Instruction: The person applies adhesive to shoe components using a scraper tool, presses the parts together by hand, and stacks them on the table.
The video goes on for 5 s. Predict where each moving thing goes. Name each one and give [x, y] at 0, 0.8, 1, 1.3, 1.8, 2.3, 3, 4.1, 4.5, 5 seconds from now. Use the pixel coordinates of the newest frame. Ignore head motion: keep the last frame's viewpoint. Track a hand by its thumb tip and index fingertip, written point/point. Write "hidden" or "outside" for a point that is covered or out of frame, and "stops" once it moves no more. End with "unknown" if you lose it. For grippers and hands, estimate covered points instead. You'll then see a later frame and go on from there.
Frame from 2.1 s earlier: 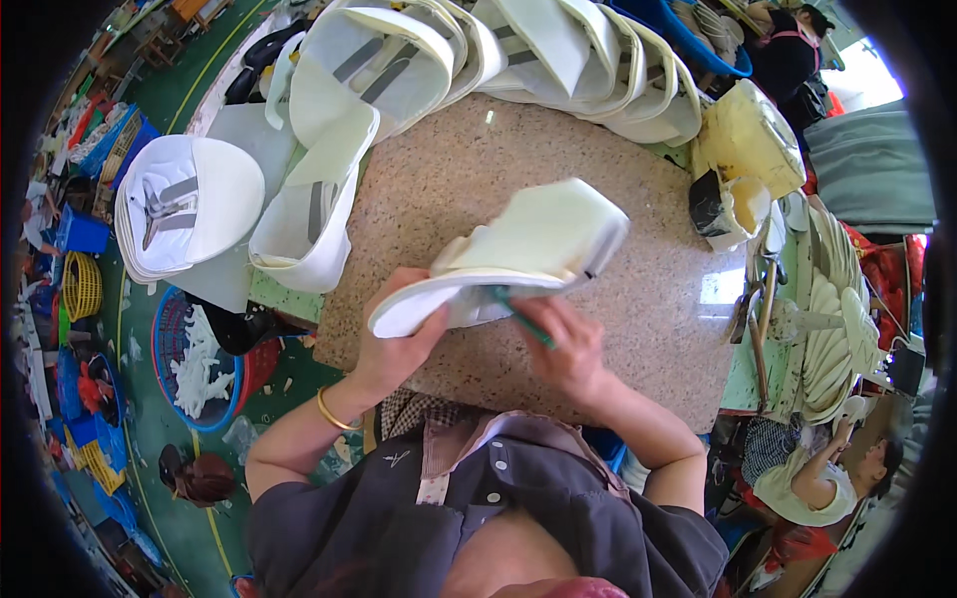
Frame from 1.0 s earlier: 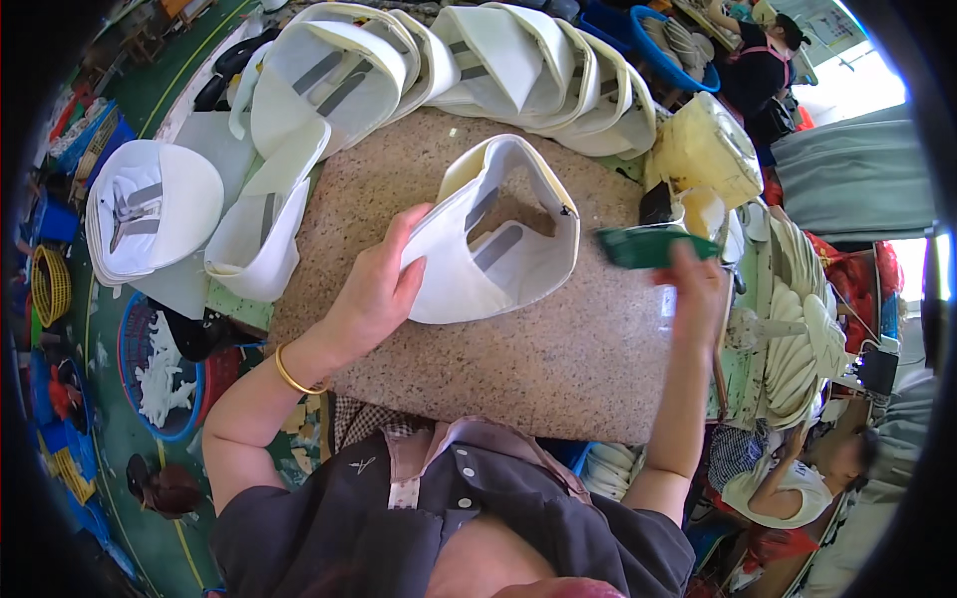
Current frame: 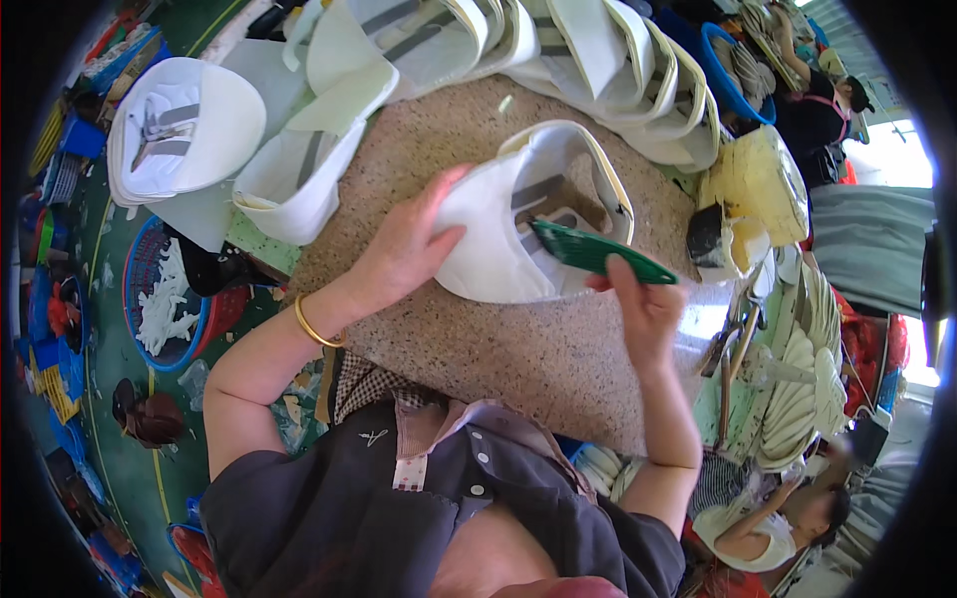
green glue scraper brush: [601, 254] [718, 303] [718, 322] [767, 260] [761, 269] [599, 262] [585, 286] [588, 246] [545, 338] [757, 276]
white shoe upper: [526, 217] outside outside outside stops
white shoe upper: [311, 161] [311, 161] [311, 161] [306, 189] [527, 193] [553, 233] [516, 234] [514, 228] [410, 223] [533, 216]
left hand: [468, 234]/[476, 172] outside [313, 49]/[288, 21] [267, 263]/[269, 226] [468, 191]/[501, 123] [508, 252]/[556, 183] [539, 210]/[542, 140] [455, 244]/[452, 228] [322, 264]/[317, 226] [467, 223]/[464, 177]
right hand: [600, 284]/[594, 274] [747, 319]/[731, 315] [743, 332]/[726, 331] [776, 272]/[768, 275] [775, 267]/[766, 270] [630, 256]/[619, 260] [561, 304]/[563, 287] [575, 271]/[576, 251] [597, 346]/[596, 328] [772, 273]/[763, 276]

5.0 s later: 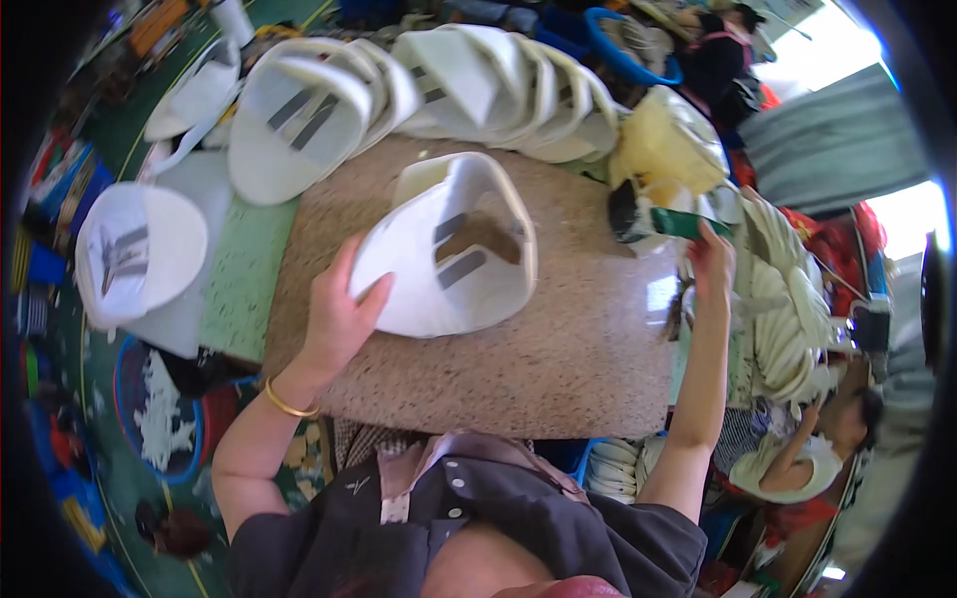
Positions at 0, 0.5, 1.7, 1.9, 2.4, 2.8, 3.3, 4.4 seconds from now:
green glue scraper brush: [688, 224] [509, 267] [632, 232] [603, 242] [611, 241] [699, 256] [671, 213] [505, 255]
white shoe upper: [446, 251] [438, 263] [231, 54] [216, 88] stops
white shoe upper: [141, 251] [141, 251] [141, 251] [141, 251] [145, 274] [291, 175] [502, 212] [485, 220]
left hand: [390, 277]/[376, 238] [383, 299]/[357, 236] [214, 122]/[192, 110] [188, 132]/[163, 109] [110, 225]/[110, 216] [171, 118]/[182, 88] [442, 177]/[492, 150] [457, 192]/[489, 164]
right hand: [701, 216]/[694, 222] [505, 279]/[506, 275] [666, 232]/[656, 228] [639, 234]/[623, 235] [645, 239]/[636, 238] [719, 261]/[709, 259] [679, 207]/[679, 219] [522, 232]/[519, 235]

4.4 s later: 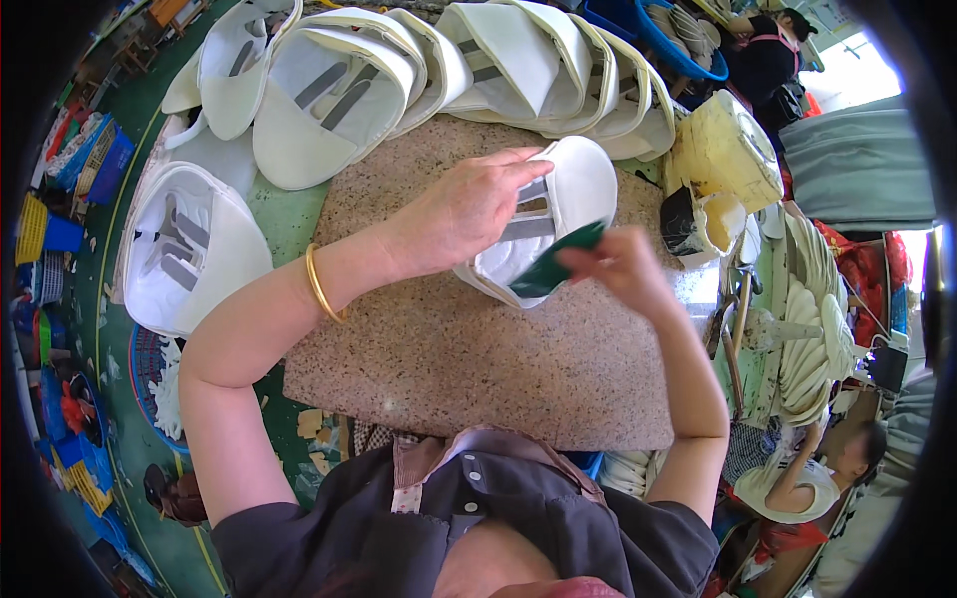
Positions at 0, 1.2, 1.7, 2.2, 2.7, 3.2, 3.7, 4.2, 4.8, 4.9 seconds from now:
green glue scraper brush: [558, 260] [496, 314] [470, 283] [449, 253] [471, 364] [655, 249] [656, 277] [742, 313] [746, 235] [731, 226]
white shoe upper: [541, 221] [505, 245] [371, 263] [382, 270] [380, 266] [299, 82] [234, 57] stops
white shoe upper: [194, 250] [194, 250] [194, 250] [194, 250] [194, 250] [194, 250] [193, 277] [161, 278] [309, 168] [401, 152]
white shoe upper: hidden hidden hidden hidden hidden hidden hidden [212, 298] [339, 286] [339, 286]
left hand: [515, 189]/[554, 161] [435, 290]/[434, 259] [318, 285]/[296, 254] [322, 288]/[301, 262] [320, 283]/[296, 255] [217, 114]/[200, 90] [171, 204]/[169, 174] [166, 212]/[170, 197] [209, 53]/[237, 29] [262, 48]/[308, 14]
right hand: [579, 238]/[575, 239] [528, 303]/[527, 294] [459, 299]/[456, 289] [436, 267]/[441, 270] [494, 359]/[464, 352] [690, 261]/[668, 258] [683, 285]/[666, 284] [753, 319]/[737, 317] [756, 239]/[750, 242] [743, 226]/[740, 233]

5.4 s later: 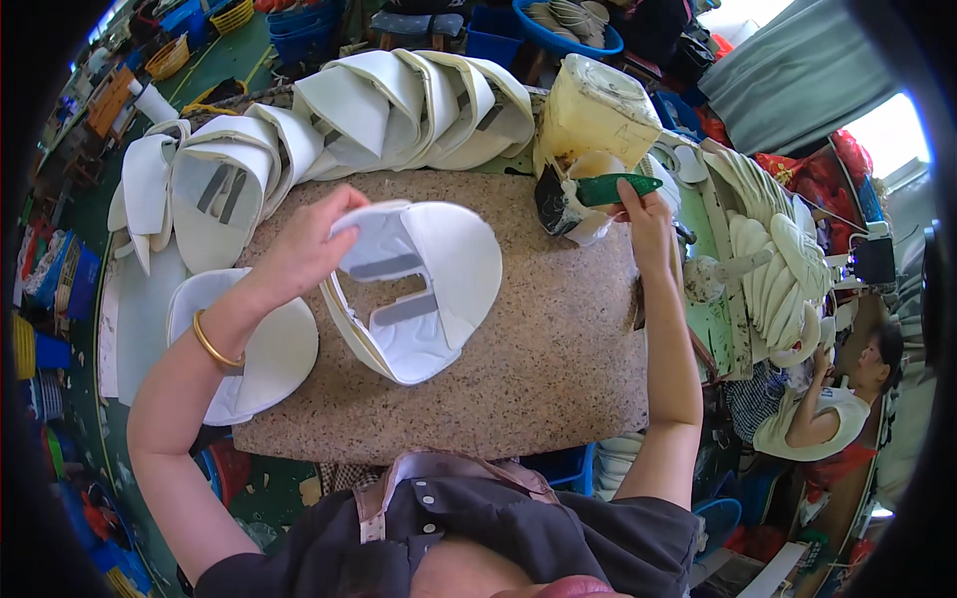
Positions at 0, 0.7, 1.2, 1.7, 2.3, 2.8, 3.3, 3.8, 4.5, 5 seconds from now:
green glue scraper brush: [616, 188] [475, 248] [481, 237] [425, 302] [630, 192] [580, 211] [443, 264] [385, 332] [381, 299] [403, 359]
white shoe upper: [413, 287] [405, 256] [394, 259] [399, 254] [385, 197] [444, 225] [392, 267] [308, 338] [305, 357] [302, 352]
left hand: [354, 240]/[371, 210] [375, 215]/[410, 182] [387, 220]/[408, 189] [433, 188]/[424, 167] [341, 215]/[348, 193] [405, 229]/[403, 222] [353, 304]/[361, 280] [275, 371]/[241, 335] [285, 388]/[245, 343] [280, 386]/[251, 345]
right hand: [628, 179]/[620, 187] [470, 245]/[477, 257] [468, 263]/[468, 262] [438, 306]/[438, 301] [627, 196]/[622, 208] [597, 202]/[588, 210] [445, 273]/[438, 260] [407, 328]/[400, 317] [378, 310]/[376, 307] [422, 369]/[396, 357]

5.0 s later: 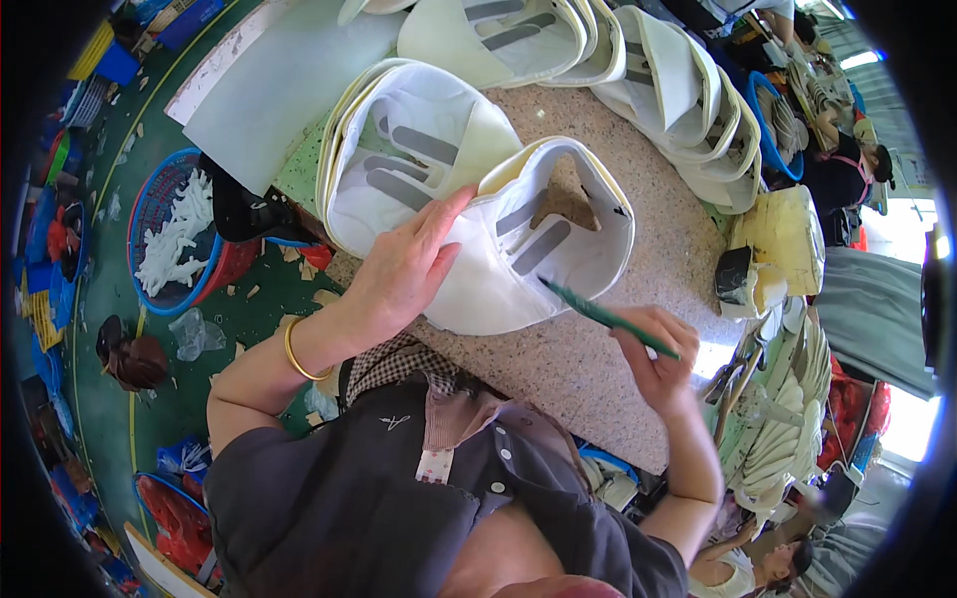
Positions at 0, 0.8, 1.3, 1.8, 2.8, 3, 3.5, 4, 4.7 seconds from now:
green glue scraper brush: [606, 317] [743, 342] [746, 352] [765, 308] [735, 318] [687, 277] [651, 286] [655, 294] [647, 270]
white shoe upper: [523, 239] outside [549, 15] stops
white shoe upper: [416, 152] [416, 152] [444, 173] [610, 143] [689, 252] [682, 250] [679, 246] [660, 248] [705, 266]
left hand: [456, 246]/[475, 188] [474, 47]/[486, 8] [377, 81]/[388, 65] [490, 2]/outside [657, 198]/[689, 200] [649, 210]/[687, 205] [642, 221]/[690, 211] [708, 225]/[714, 192] [639, 254]/[651, 235]
right hand: [610, 334]/[608, 313] [759, 358]/[751, 350] [761, 363]/[754, 354] [775, 306]/[771, 319] [754, 328]/[745, 325] [711, 280]/[698, 276] [665, 284]/[663, 282] [668, 303]/[666, 297] [638, 297]/[639, 282]

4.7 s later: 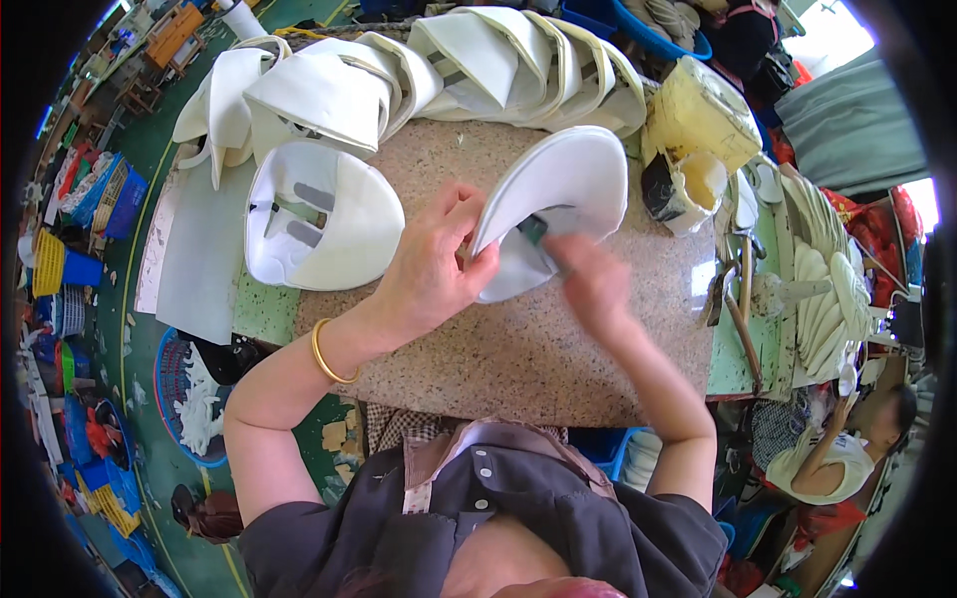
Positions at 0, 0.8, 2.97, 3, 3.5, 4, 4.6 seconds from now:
green glue scraper brush: [541, 239] [719, 180] [676, 270] [677, 268] [729, 181] [705, 203] [493, 219]
white shoe upper: [550, 209] [504, 149] [377, 21] stops
white shoe upper: [323, 215] [323, 215] [323, 215] [323, 215] [309, 268] [515, 200] [506, 205]
left hand: [491, 239]/[492, 215] [456, 189]/[460, 182] [324, 59]/[297, 34] [306, 70]/[278, 49] [215, 185]/[230, 164] [475, 164]/[489, 126] [477, 167]/[489, 133]
right hand: [550, 268]/[537, 256] [725, 183]/[732, 201] [706, 269]/[693, 268] [704, 268]/[691, 268] [736, 184]/[737, 192] [723, 197]/[718, 201] [508, 220]/[511, 221]

